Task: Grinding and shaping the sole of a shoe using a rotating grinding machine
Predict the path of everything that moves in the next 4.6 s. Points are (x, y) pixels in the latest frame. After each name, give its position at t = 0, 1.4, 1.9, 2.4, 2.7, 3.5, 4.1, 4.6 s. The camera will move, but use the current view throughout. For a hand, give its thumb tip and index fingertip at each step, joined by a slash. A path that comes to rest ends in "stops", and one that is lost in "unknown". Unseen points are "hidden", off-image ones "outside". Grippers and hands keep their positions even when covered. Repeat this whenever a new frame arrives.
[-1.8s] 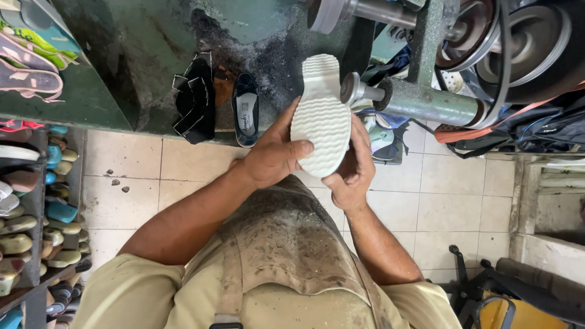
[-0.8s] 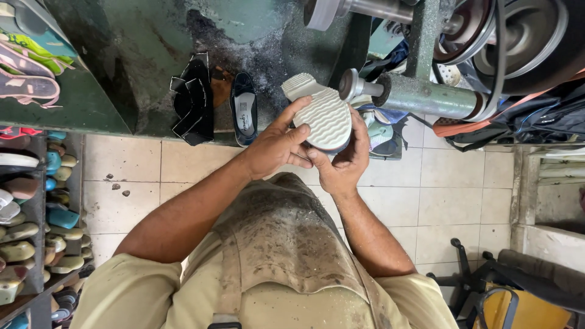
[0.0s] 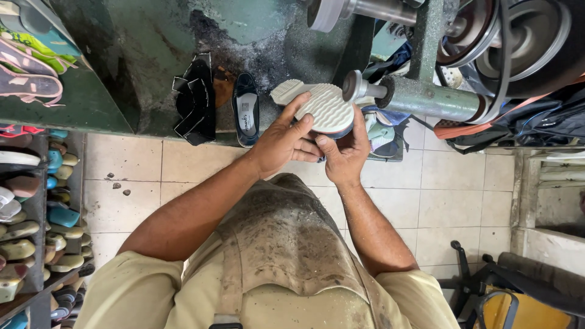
navy shoe with white ridged sole: (316, 108) (308, 115) (307, 119) (308, 128) (309, 134) (307, 146) (308, 152) (310, 154)
left hand: (310, 116)/(308, 94) (313, 142)/(302, 105) (309, 151)/(302, 109) (300, 158)/(302, 116) (299, 162)/(304, 120) (300, 169)/(304, 125) (308, 175)/(307, 129) (318, 178)/(311, 128)
right hand: (321, 136)/(354, 104) (332, 130)/(348, 96) (336, 127)/(338, 103) (343, 125)/(335, 106) (345, 124)/(332, 108) (350, 121)/(330, 104) (354, 114)/(329, 105) (356, 108)/(331, 103)

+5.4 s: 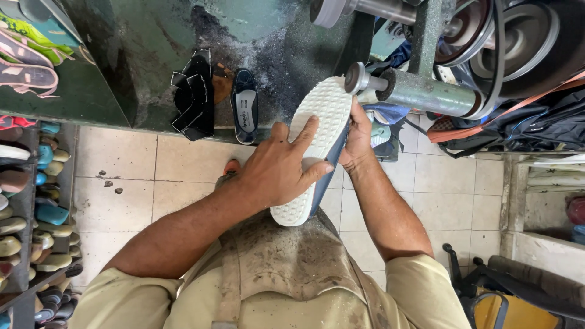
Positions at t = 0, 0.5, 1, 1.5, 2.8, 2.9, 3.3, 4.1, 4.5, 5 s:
navy shoe with white ridged sole: (314, 149) (315, 145) (312, 133) (308, 139) (315, 150) (317, 149) (323, 149) (325, 137) (310, 141) (319, 116)
left hand: (328, 165)/(314, 117) (336, 160)/(315, 112) (336, 146)/(314, 99) (314, 163)/(309, 116) (324, 178)/(309, 120) (327, 180)/(312, 120) (334, 182)/(316, 118) (336, 163)/(316, 106) (311, 175)/(306, 119) (304, 124)/(330, 103)
right hand: (350, 95)/(324, 95) (348, 93)/(320, 93) (346, 88)/(319, 85) (347, 108)/(323, 97) (348, 119)/(338, 101) (348, 119)/(335, 104) (348, 114)/(327, 106) (342, 96)/(322, 93) (339, 148)/(340, 117) (309, 145)/(351, 125)

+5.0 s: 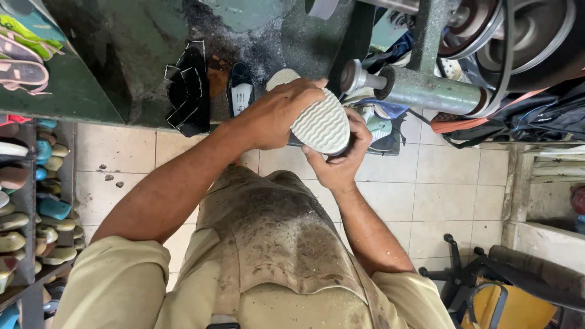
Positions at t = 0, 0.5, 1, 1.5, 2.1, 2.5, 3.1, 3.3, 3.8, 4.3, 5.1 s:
navy shoe with white ridged sole: (314, 114) (319, 101) (316, 98) (311, 99) (310, 103) (309, 108) (306, 116) (307, 118) (318, 102) (313, 101) (305, 113)
left hand: (298, 123)/(324, 101) (292, 109)/(334, 87) (290, 110)/(322, 84) (283, 112)/(315, 83) (282, 117)/(308, 87) (281, 129)/(303, 90) (287, 144)/(303, 99) (284, 144)/(302, 101) (286, 110)/(326, 84) (286, 116)/(316, 85) (284, 139)/(304, 92)
right hand: (303, 145)/(346, 124) (304, 132)/(350, 116) (310, 126)/(350, 104) (314, 124)/(348, 97) (316, 125)/(344, 91) (325, 127)/(345, 91) (329, 130)/(338, 95) (327, 134)/(340, 98) (310, 128)/(352, 107) (318, 123)/(351, 98) (327, 124)/(342, 90)

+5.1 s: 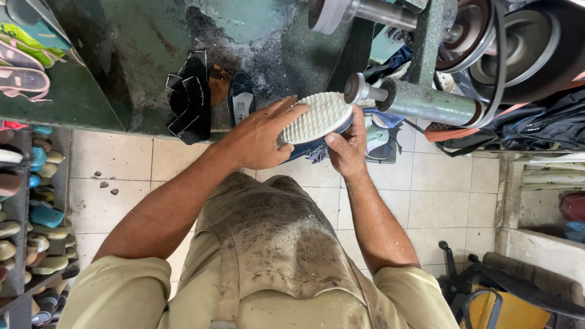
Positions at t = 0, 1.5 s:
navy shoe with white ridged sole: (308, 123) (304, 151)
left hand: (288, 148)/(308, 103) (311, 170)/(310, 118)
right hand: (329, 134)/(343, 102) (345, 125)/(332, 97)

